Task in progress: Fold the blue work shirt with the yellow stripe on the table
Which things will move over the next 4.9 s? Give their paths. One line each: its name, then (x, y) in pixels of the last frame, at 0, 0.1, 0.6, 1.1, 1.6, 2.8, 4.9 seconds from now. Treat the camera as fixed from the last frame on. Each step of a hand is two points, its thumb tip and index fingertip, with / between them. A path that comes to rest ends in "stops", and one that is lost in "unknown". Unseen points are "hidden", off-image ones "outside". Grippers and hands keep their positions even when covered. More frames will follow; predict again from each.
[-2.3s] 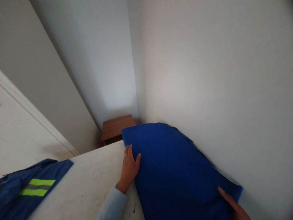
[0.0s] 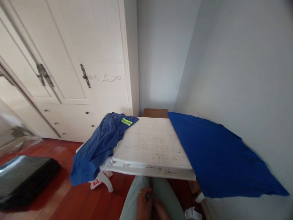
blue work shirt with yellow stripe: (102, 144) (102, 144) (102, 144) (102, 144) (102, 144) (102, 144) (156, 164)

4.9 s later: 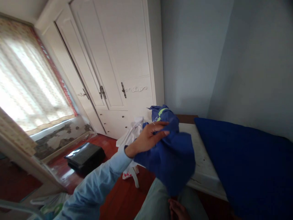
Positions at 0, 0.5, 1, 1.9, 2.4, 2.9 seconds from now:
blue work shirt with yellow stripe: (168, 153) (175, 163) (178, 174) (191, 178) (192, 177) (192, 176)
white garment: (130, 133) (130, 133) (130, 133) (132, 144) (127, 143) (127, 140)
left hand: (170, 133)/(172, 135) (175, 211)/(173, 216) (157, 170)/(162, 169) (141, 133)/(136, 127) (131, 135)/(132, 130) (149, 135)/(148, 131)

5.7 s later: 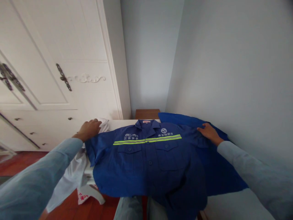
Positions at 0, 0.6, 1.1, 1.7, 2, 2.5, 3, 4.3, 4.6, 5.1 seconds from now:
left hand: (101, 127)/(102, 125) (135, 134)/(133, 128) (135, 134)/(135, 127) (133, 135)/(135, 129) (136, 135)/(136, 129) stops

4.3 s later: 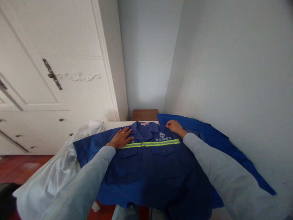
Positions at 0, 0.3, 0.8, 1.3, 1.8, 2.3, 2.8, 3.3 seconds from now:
right hand: (166, 126)/(165, 126) (167, 124)/(167, 127) (167, 124)/(166, 125) (165, 124)/(164, 126) (173, 126)/(176, 128) (191, 127)/(197, 130) (202, 146)/(205, 145) (206, 147)/(207, 143)

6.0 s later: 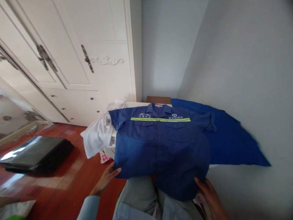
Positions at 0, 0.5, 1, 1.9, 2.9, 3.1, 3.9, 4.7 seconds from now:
blue work shirt with yellow stripe: (161, 147) (159, 152) (162, 147) (158, 145) (160, 141) stops
left hand: (121, 167)/(124, 162) (119, 170)/(122, 173) (112, 139)/(112, 139) (112, 105)/(114, 105) (135, 118)/(137, 113) (123, 131)/(129, 122) (118, 127)/(123, 124) (122, 123)/(123, 124)
right hand: (194, 178)/(195, 174) (198, 189)/(193, 185) (188, 184)/(195, 193) (147, 129)/(144, 124) (134, 134)/(131, 131) (138, 128)/(135, 130) (133, 107)/(134, 107) (131, 109)/(133, 108)

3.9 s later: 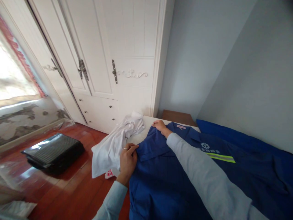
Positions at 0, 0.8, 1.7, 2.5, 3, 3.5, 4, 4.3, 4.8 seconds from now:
left hand: (134, 149)/(140, 146) (139, 144)/(139, 145) (139, 143)/(140, 146) (141, 147)/(141, 145) (138, 145)/(142, 147) (138, 146)/(140, 142) (194, 153)/(190, 142) (212, 155)/(204, 142) (210, 155)/(202, 142)

